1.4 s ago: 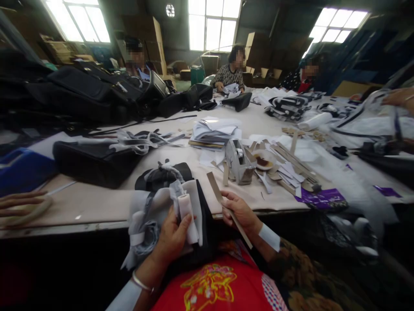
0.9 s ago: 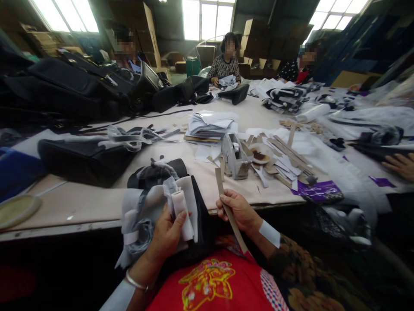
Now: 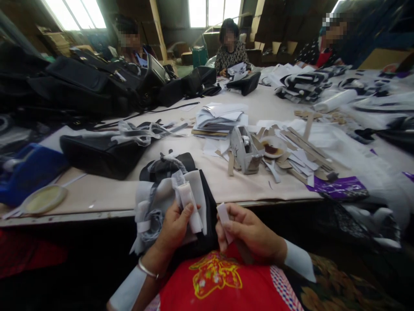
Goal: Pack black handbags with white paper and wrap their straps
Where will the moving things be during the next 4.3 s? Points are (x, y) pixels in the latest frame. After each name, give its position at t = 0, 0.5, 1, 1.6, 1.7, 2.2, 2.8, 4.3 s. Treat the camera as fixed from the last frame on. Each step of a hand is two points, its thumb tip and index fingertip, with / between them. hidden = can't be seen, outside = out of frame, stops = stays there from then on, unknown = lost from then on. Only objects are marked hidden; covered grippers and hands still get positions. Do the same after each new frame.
black handbag with white-wrapped straps: (175, 206) (176, 209) (172, 212) (164, 221) (168, 221) (166, 221) stops
brown and white paper strip: (226, 225) (203, 204) (197, 200) (192, 197) (191, 196) (188, 199) (177, 211) (172, 207)
left hand: (194, 203)/(194, 202) (185, 207)/(190, 205) (184, 210)/(189, 208) (187, 213)/(190, 214) (187, 214)/(191, 215) (183, 216)/(188, 215) (181, 217)/(190, 219) (180, 212)/(185, 212)
right hand: (224, 224)/(222, 221) (206, 204)/(209, 211) (202, 199)/(209, 203) (189, 205)/(198, 205) (185, 207)/(197, 206) (186, 210)/(197, 208) (183, 211)/(193, 209) (179, 209)/(190, 211)

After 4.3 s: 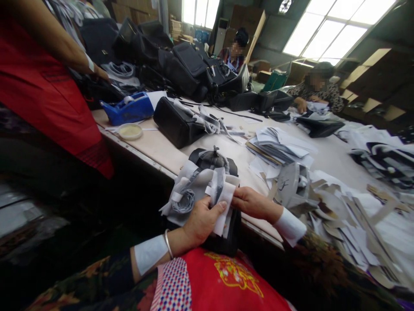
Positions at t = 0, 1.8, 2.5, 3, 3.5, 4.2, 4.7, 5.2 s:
brown and white paper strip: (219, 194) (219, 202) (228, 207) (223, 199) (223, 199) (212, 198) (215, 197) (218, 199)
right hand: (227, 199)/(230, 207) (212, 197)/(210, 197) (210, 205)/(213, 206) (236, 204)/(236, 208) (234, 204)/(231, 203) (212, 200)/(213, 206) (216, 198)/(209, 194) (216, 201)/(217, 204)

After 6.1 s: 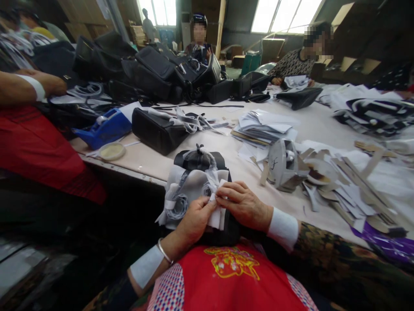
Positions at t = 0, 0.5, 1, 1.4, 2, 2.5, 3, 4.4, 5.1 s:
left hand: (218, 200)/(220, 205) (223, 199)/(219, 203) (224, 197)/(216, 201) (223, 198)/(218, 201) (216, 200)/(218, 204) (215, 202)/(217, 205) (217, 200)/(218, 204) (215, 209)/(216, 201) (208, 185)/(220, 187)

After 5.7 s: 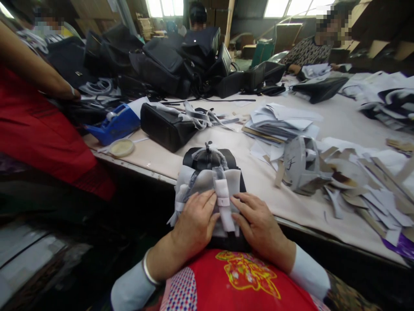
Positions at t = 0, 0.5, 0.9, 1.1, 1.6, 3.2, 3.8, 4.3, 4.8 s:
black handbag with white-wrapped straps: (210, 197) (222, 198) (217, 199) (216, 202) (210, 202) hidden (261, 239) (248, 203) (261, 226)
right hand: (238, 214)/(232, 200) (253, 221)/(245, 209) (251, 220)/(245, 210) (252, 218)/(246, 211) (229, 189)/(222, 180) unknown

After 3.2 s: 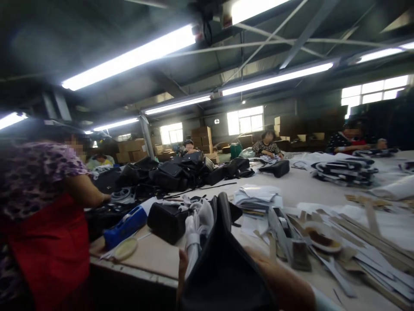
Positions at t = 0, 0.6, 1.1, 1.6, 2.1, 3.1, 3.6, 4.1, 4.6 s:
black handbag with white-wrapped straps: hidden (222, 278) (236, 278) (248, 299) (249, 281) (250, 254) (247, 221) stops

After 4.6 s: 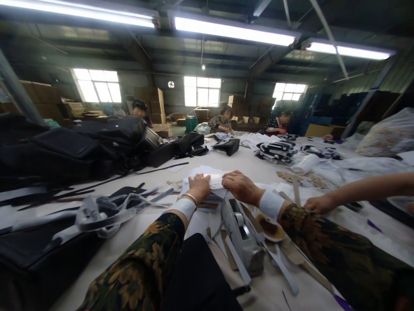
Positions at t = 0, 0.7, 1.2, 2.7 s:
white paper sheet: (214, 180) (222, 191) (223, 193) (214, 233)
right hand: (226, 185)/(224, 188) (228, 215)/(224, 220) (236, 214)/(232, 219) (235, 223)/(232, 223)

